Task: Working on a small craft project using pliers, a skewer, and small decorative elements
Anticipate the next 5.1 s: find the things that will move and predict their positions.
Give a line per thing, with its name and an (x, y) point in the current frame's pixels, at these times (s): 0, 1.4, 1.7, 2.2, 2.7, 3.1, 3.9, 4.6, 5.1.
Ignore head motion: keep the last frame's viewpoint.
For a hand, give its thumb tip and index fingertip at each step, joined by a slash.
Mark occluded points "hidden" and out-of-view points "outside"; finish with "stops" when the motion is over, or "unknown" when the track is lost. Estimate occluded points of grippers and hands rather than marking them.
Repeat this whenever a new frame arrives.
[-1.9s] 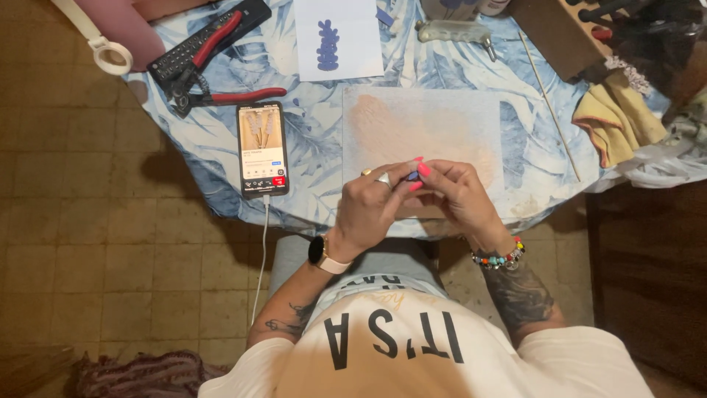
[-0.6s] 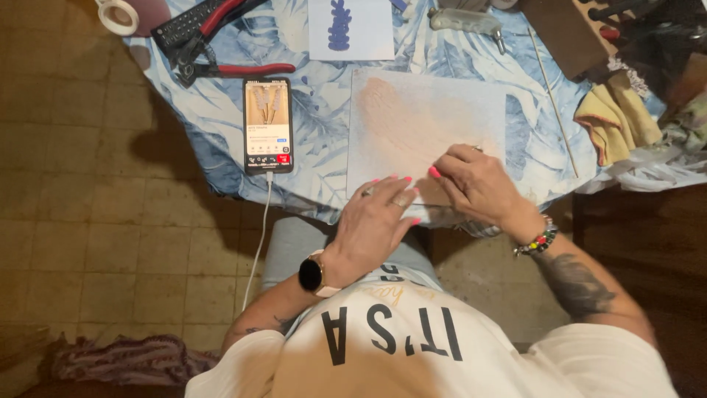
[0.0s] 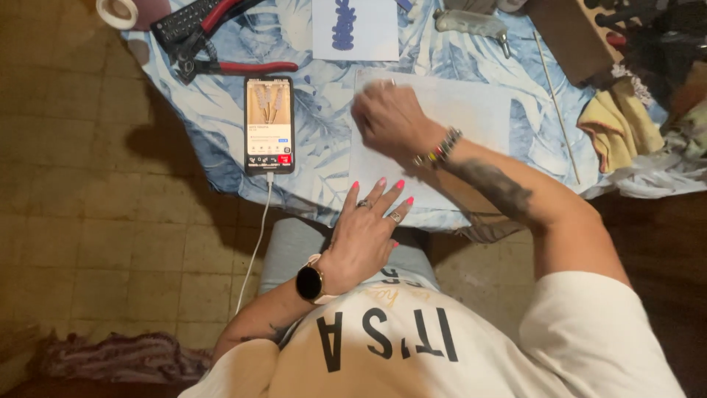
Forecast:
left hand: (392, 242)/(409, 204) (419, 223)/(417, 182) (416, 191)/(420, 159) (424, 187)/(427, 167) (410, 233)/(413, 203) (397, 244)/(410, 206) (393, 244)/(409, 204) (426, 198)/(434, 167) (424, 192)/(423, 185)
right hand: (357, 111)/(367, 116) (451, 179)/(449, 180) (426, 174)/(424, 185) (425, 178)/(427, 188) (455, 194)/(457, 193) (372, 143)/(377, 139) (353, 138)/(362, 139) (438, 187)/(439, 196) (439, 172)/(438, 194)

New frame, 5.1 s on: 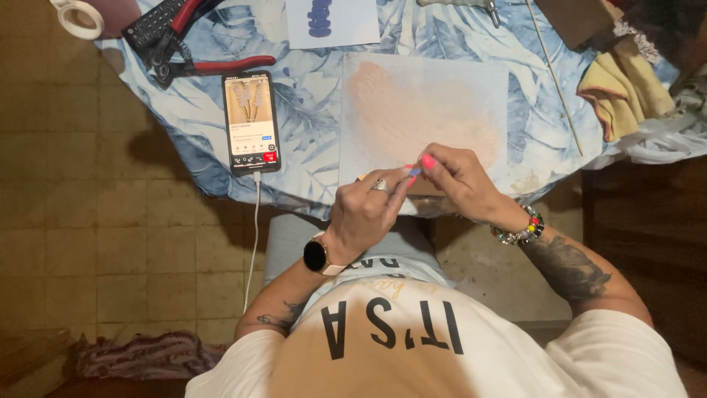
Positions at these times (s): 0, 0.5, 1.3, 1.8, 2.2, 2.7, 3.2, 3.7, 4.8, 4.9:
left hand: (410, 182)/(408, 175) (411, 179)/(406, 161) (414, 207)/(404, 177) (399, 233)/(402, 189) (397, 232)/(401, 188) (395, 232)/(400, 189) (407, 226)/(403, 188) (408, 180)/(405, 174) (414, 230)/(398, 178) (415, 233)/(399, 177)
right hand: (425, 159)/(427, 182) (416, 164)/(422, 185) (427, 178)/(428, 179) (372, 140)/(378, 136) (442, 187)/(443, 181) (335, 102)/(343, 96) (465, 180)/(461, 177) (423, 169)/(426, 178) (392, 155)/(400, 152) (445, 189)/(446, 186)

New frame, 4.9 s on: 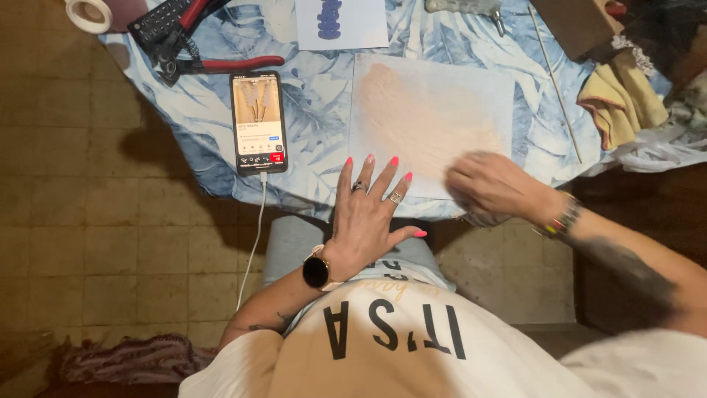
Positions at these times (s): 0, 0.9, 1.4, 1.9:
left hand: (425, 234)/(409, 178) (425, 223)/(409, 176) (410, 177)/(419, 158) (411, 173)/(412, 167)
right hand: (454, 191)/(454, 188) (521, 170)/(515, 162) (424, 167)/(427, 178) (427, 160)/(424, 172)

